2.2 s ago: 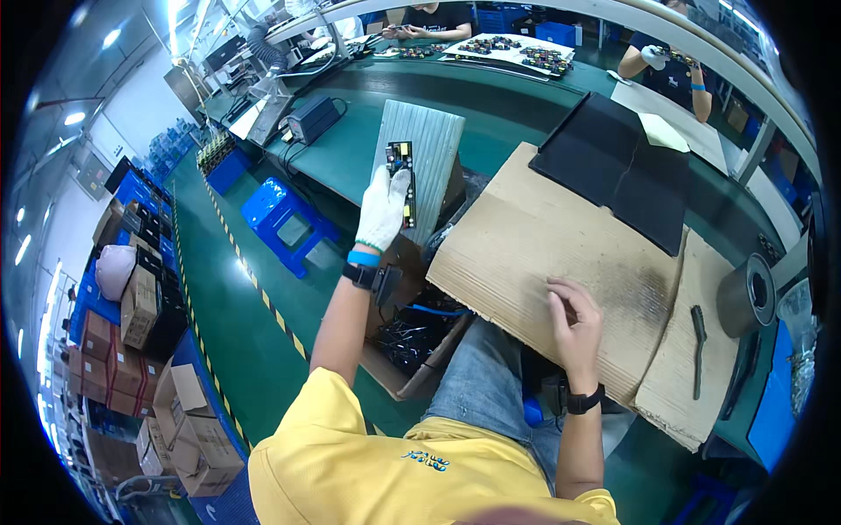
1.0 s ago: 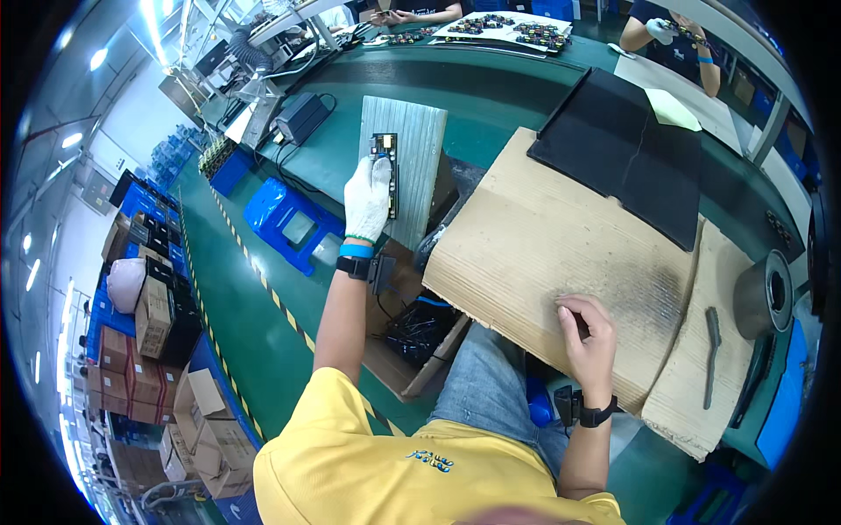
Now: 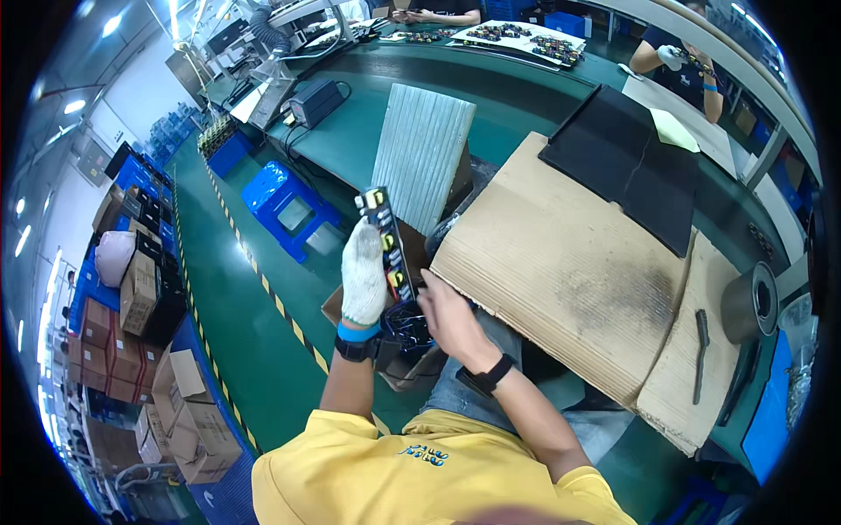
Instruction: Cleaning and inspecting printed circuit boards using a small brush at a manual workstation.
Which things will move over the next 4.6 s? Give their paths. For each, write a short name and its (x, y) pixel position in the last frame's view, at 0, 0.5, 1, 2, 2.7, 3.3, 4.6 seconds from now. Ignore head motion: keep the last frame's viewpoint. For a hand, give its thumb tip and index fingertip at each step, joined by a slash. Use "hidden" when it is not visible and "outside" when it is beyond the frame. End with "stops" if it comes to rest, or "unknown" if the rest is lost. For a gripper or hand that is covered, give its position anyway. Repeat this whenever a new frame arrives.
narrow circuit board with yellow components: (388, 245) (412, 158) (410, 158) (475, 260) (426, 289) (688, 254) (659, 144)
left hand: (360, 228)/(387, 229) (416, 147)/(404, 154) (416, 155)/(403, 162) (472, 241)/(473, 251) (387, 264)/(426, 281) (684, 230)/(689, 233) (652, 214)/(648, 213)
right hand: (438, 300)/(441, 284) (549, 292)/(544, 288) (567, 299)/(562, 295) (505, 301)/(510, 286) (453, 312)/(454, 296) (678, 280)/(697, 251) (715, 199)/(716, 182)

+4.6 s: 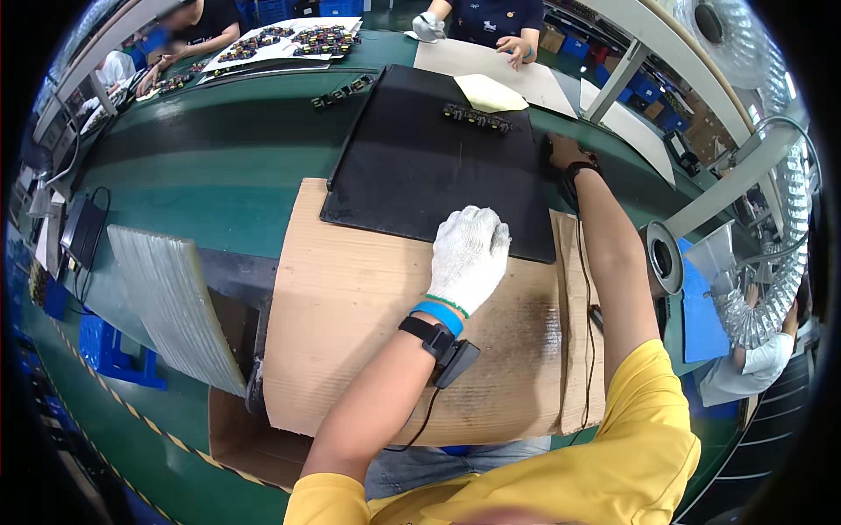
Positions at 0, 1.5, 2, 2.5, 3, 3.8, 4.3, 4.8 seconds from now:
small black brush with angled handle: (597, 316) (611, 329) (669, 269) (651, 245) (650, 246) (675, 262) (619, 311) (478, 372)
left hand: (499, 228)/(493, 228) (471, 372)/(479, 341) (470, 374)/(479, 346) (469, 372)/(477, 347) (469, 377)/(477, 350) (467, 377)/(478, 350) (464, 378)/(477, 337) (459, 380)/(465, 332)
right hand: (554, 146)/(551, 128) (621, 361)/(629, 350) (681, 287)/(685, 277) (665, 263)/(664, 260) (664, 265)/(664, 258) (688, 285)/(689, 278) (626, 350)/(625, 333) (507, 408)/(498, 387)

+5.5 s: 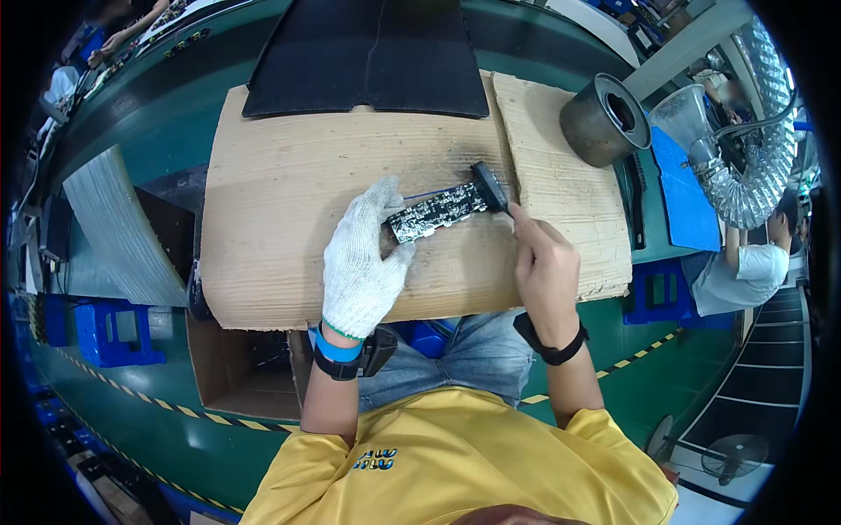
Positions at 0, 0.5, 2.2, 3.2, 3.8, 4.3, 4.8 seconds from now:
narrow circuit board with yellow components: (439, 211) (440, 213) (440, 200) (438, 100) (439, 89) (451, 95) (438, 83)
small black brush with angled handle: (503, 206) (508, 207) (504, 189) (508, 63) (499, 91) (549, 132) (550, 137)
left hand: (403, 250)/(389, 185) (401, 247)/(390, 184) (402, 238)/(396, 183) (425, 98)/(445, 87) (434, 111)/(428, 76) (440, 124)/(427, 75) (422, 107)/(403, 63)
right hand: (522, 248)/(505, 212) (520, 243)/(509, 209) (525, 217)/(522, 195) (530, 69)/(513, 88) (513, 99)/(506, 96) (562, 141)/(568, 119) (474, 89)/(463, 51)

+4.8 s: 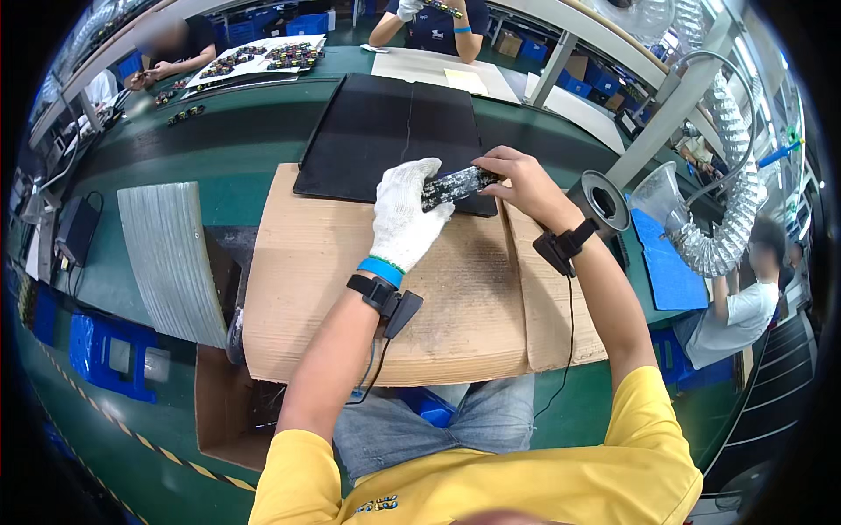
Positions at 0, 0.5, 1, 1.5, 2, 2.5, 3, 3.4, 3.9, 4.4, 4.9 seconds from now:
narrow circuit board with yellow components: (459, 185) (447, 105) stops
left hand: (446, 206)/(433, 168) (434, 209)/(418, 191) (437, 208)/(422, 194) (440, 199)/(426, 190) (473, 195)/(473, 174) (477, 201)/(484, 189) (475, 210)/(488, 205) (468, 213)/(481, 208) (469, 209)/(480, 205) (471, 207)/(483, 204) (490, 218)/(495, 208)
right hand: (486, 191)/(479, 159) (463, 122)/(472, 108) (455, 113)/(465, 93) (478, 165)/(473, 154) (512, 183)/(481, 164) (526, 225)/(462, 187) (492, 216)/(453, 217) (487, 214)/(454, 217) (487, 213)/(455, 216) (487, 211)/(454, 214) (496, 224)/(460, 219)

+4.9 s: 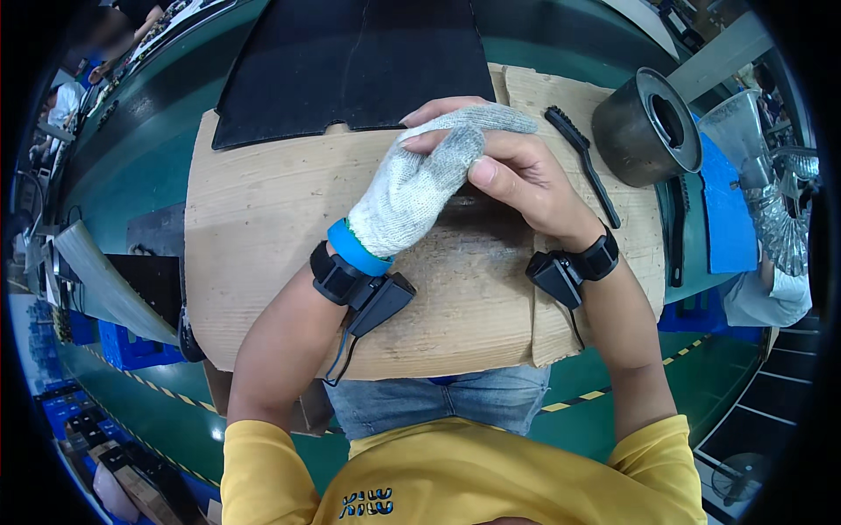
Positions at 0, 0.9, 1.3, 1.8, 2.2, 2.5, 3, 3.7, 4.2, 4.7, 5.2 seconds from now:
left hand: (474, 145)/(491, 122) (478, 125)/(493, 98) (408, 80)/(432, 79) (420, 84)/(444, 92) unknown
right hand: (474, 168)/(416, 155) (474, 157)/(424, 125) (475, 145)/(467, 129) (474, 173)/(465, 166) (473, 174)/(465, 168) (473, 173)/(465, 168) (470, 168)/(464, 164) (469, 171)/(461, 166) (473, 175)/(465, 162) (539, 457)/(537, 462) (434, 483)/(390, 481)

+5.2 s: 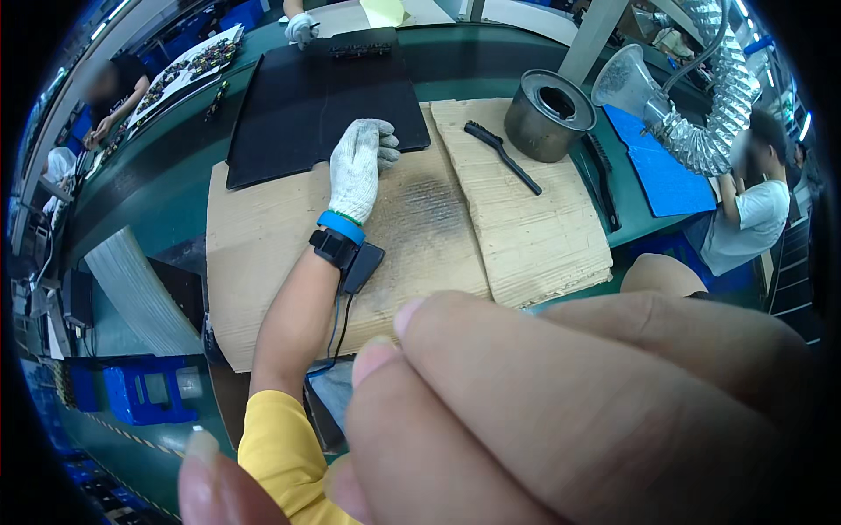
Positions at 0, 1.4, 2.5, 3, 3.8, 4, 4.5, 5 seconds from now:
right hand: (384, 259)/(355, 226) (403, 157)/(410, 150) (409, 143)/(414, 142) unknown

